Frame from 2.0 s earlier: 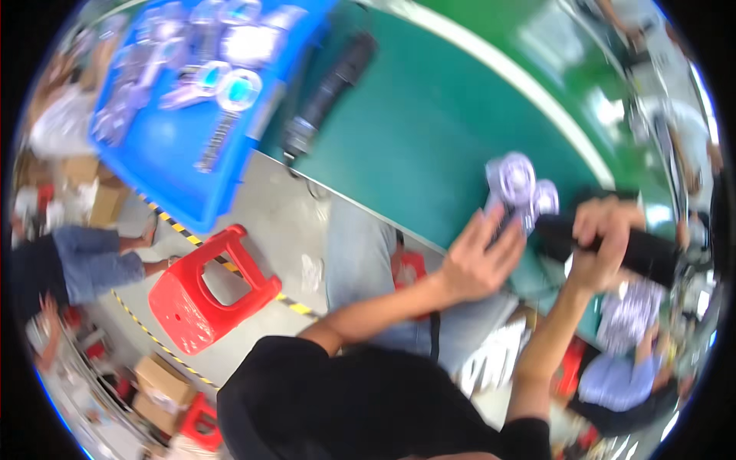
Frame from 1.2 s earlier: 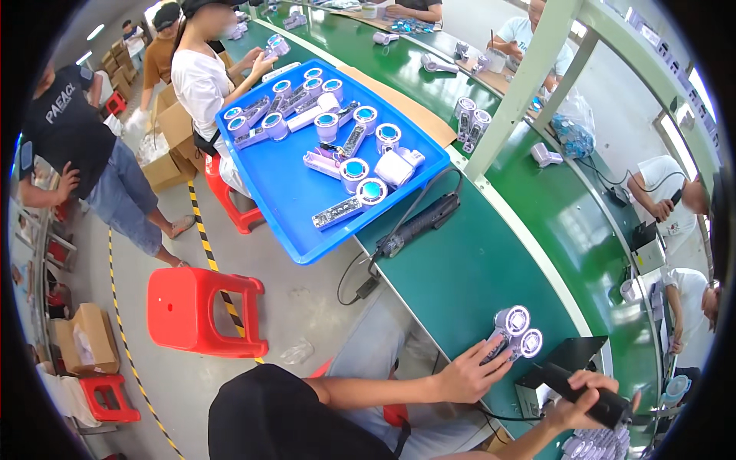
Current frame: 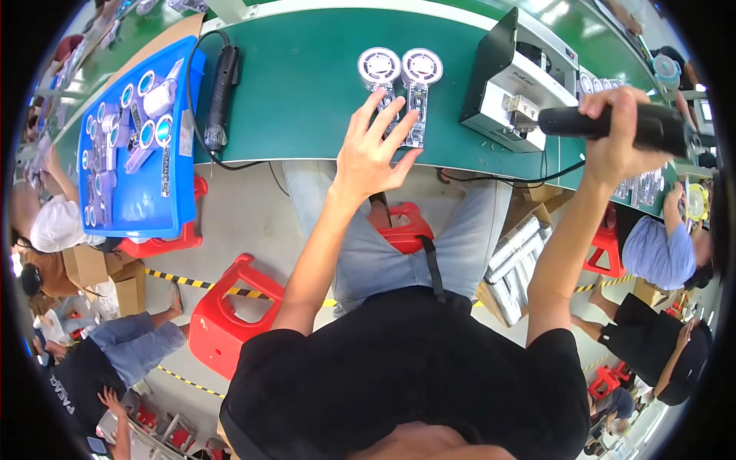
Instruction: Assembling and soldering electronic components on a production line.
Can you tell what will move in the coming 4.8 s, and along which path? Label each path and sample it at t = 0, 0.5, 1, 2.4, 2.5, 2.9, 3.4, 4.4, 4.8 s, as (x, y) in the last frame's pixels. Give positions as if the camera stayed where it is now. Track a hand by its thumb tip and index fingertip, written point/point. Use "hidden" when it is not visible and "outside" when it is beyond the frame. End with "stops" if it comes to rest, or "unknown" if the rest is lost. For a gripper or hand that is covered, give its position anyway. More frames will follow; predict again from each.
black electric screwdriver: (615, 124) (586, 83) (483, 16) (442, 2) (491, 14) (620, 105) (591, 85) (461, 32) (458, 37)
lilac handheld fan: (381, 83) (379, 81) (382, 81) (368, 79) (381, 80) (408, 92) stops
lilac handheld fan: (419, 90) (418, 87) (416, 90) (406, 122) (415, 114) (444, 103) (448, 104) (444, 113) (443, 116)
left hand: (415, 150)/(417, 116) (421, 152)/(411, 111) (425, 151)/(409, 110) (417, 134)/(405, 98) (416, 132)/(409, 98) (436, 145)/(434, 116) (439, 161)/(434, 125) (442, 166)/(436, 129) (446, 165)/(436, 127)
right hand: (618, 89)/(666, 88) (602, 47)/(606, 32) outside outside (408, 14)/outside (619, 69)/(650, 52) (604, 48)/(618, 31) (402, 8)/outside (396, 24)/outside

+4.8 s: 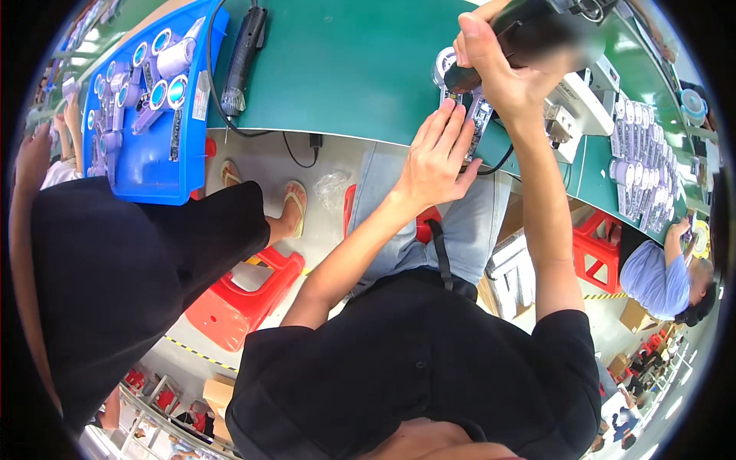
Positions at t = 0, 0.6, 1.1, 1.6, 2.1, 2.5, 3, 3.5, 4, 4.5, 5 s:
black electric screwdriver: (523, 44) (659, 152) (653, 157) (630, 134) (591, 149) (581, 151) (576, 162) (640, 146) (618, 135) (584, 149) (579, 159)
lilac handheld fan: (450, 83) (429, 70) (439, 83) (439, 84) (440, 85) (443, 86) (442, 85) (439, 88) (437, 87) (442, 85) (433, 87)
lilac handheld fan: (480, 112) (468, 82) (475, 83) (475, 85) (476, 86) (477, 87) (476, 87) (475, 83) (474, 83) (478, 83) (471, 81)
left hand: (474, 161)/(471, 122) (465, 128)/(462, 99) (471, 150)/(485, 134) (466, 148)/(480, 137) (465, 147)/(481, 137) (466, 149)/(481, 139) (454, 152)/(479, 140) (468, 149)/(484, 131) (466, 150)/(485, 124) (469, 149)/(487, 127) (462, 152)/(483, 125)

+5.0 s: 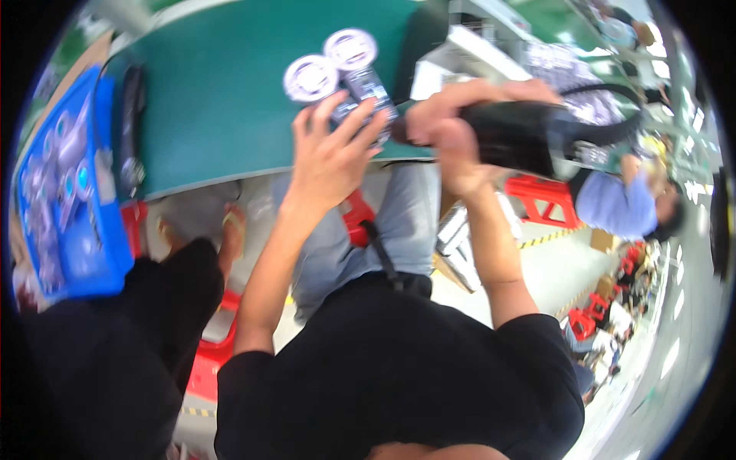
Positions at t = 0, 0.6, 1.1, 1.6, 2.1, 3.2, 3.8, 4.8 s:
black electric screwdriver: (495, 132) (511, 128) (572, 101) (537, 85) (504, 108) (583, 112) (555, 82) (483, 143)
lilac handheld fan: (322, 92) (336, 93) (320, 103) (323, 102) (324, 101) (326, 101) (323, 101) (318, 108)
left hand: (370, 151)/(384, 118) (373, 151)/(389, 114) (369, 147)/(378, 129) (370, 144)/(378, 134) stops
right hand: (416, 122)/(455, 85) (453, 105)/(513, 74) (593, 67)/(625, 60) (556, 45)/(566, 25) (513, 79)/(548, 42) (602, 65)/(619, 64) (581, 42)/(584, 37) (463, 124)/(519, 83)

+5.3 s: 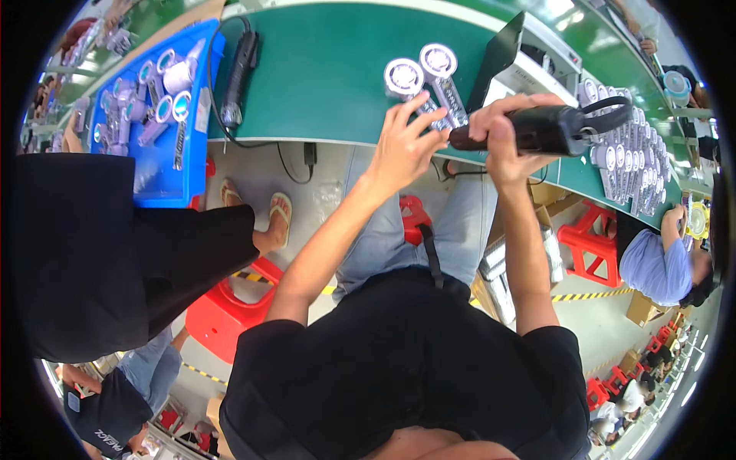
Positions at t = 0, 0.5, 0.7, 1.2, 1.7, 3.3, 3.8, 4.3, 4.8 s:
black electric screwdriver: (523, 131) (594, 223) (563, 240) (561, 249) (561, 281) (556, 273) (559, 260) (558, 266) (557, 291)
lilac handheld fan: (412, 91) (386, 55) outside outside stops
lilac handheld fan: (444, 83) (428, 53) outside outside stops
bunch of three lilac handheld fans: hidden (589, 103) (589, 103) (589, 103) (585, 101) (633, 79) (286, 45) (321, 32) (314, 38)
lilac handheld fan: hidden (604, 169) (604, 169) (604, 169) (604, 169) (604, 169) (604, 169) (604, 169) (593, 153)
left hand: (441, 145)/(442, 136) (448, 107)/(443, 82) (411, 11)/outside (606, 147)/(608, 120) (573, 138)/(595, 113) (627, 133)/(613, 98) (321, 70)/(295, 58) (364, 58)/(330, 42) (595, 200)/(611, 183)
right hand: (484, 117)/(528, 91) (614, 224)/(622, 208) (581, 234)/(586, 226) (575, 241)/(580, 232) (571, 273)/(578, 267) (569, 258)/(576, 256) (571, 243)/(578, 237) (565, 250)/(574, 248) (560, 278)/(572, 274)

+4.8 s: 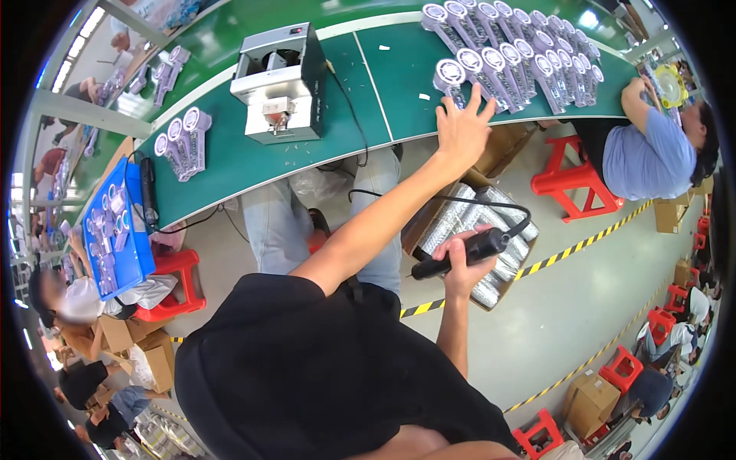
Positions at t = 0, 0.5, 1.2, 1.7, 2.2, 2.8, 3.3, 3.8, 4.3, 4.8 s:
black electric screwdriver: (460, 254) (471, 263) (438, 226) (430, 232) (452, 239) (445, 221) (398, 204) (378, 200) (379, 200) (339, 155)
lilac handheld fan: (451, 83) (453, 71) (177, 116) (217, 111) (204, 120) stops
lilac handheld fan: (475, 71) (478, 69) (188, 103) (238, 104) (222, 110) (222, 110) (222, 110) (229, 102) (234, 106) (233, 140)
lilac handheld fan: (499, 74) (499, 74) (499, 74) (499, 74) (499, 74) (453, 81) (225, 102) (256, 99) (257, 100) (246, 136)
left hand: (485, 128)/(490, 98) (503, 108)/(491, 87) (213, 133)/(205, 117) (237, 143)/(236, 124) (437, 101)/(440, 81) (433, 127)/(441, 118) (243, 135)/(202, 117) (263, 126)/(239, 121) (259, 129)/(242, 128) (259, 164)/(239, 151)
right hand: (453, 238)/(476, 226) (470, 244)/(491, 232) (434, 202)/(452, 188) (423, 210)/(443, 194) (437, 223)/(458, 211) (447, 192)/(459, 180) (391, 176)/(403, 162) (367, 176)/(380, 161) (368, 175)/(383, 159) (344, 132)/(376, 87)

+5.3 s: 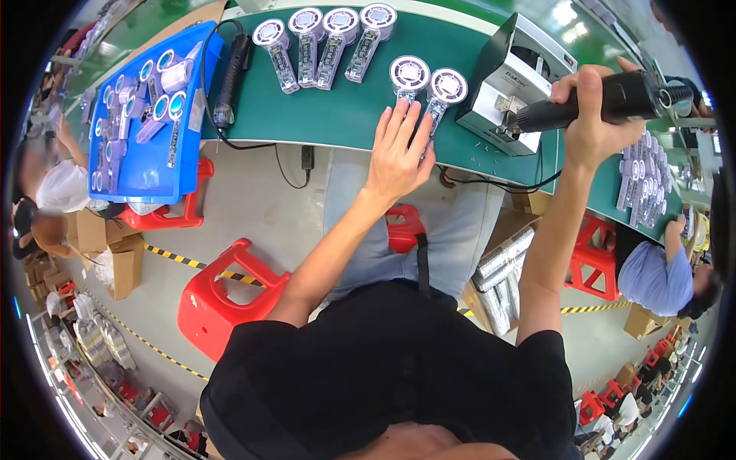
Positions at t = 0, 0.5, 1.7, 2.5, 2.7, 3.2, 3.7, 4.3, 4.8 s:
black electric screwdriver: (589, 103) (552, 88) (496, 68) (536, 74) (601, 95) (582, 95) (519, 56) (491, 47) (475, 51)
left hand: (425, 144)/(430, 116) (427, 143)/(437, 118) (435, 148)/(436, 118) (432, 147)/(430, 123) (429, 140)/(433, 112) (431, 142)/(437, 114) (434, 143)/(440, 116) (436, 144)/(437, 115) (443, 153)/(440, 116)
right hand: (584, 68)/(617, 59) (571, 51)/(582, 34) (478, 41)/(501, 16) (528, 40)/(566, 22) (596, 53)/(646, 46) (590, 59)/(632, 50) (513, 23)/outside (456, 24)/outside (452, 30)/outside

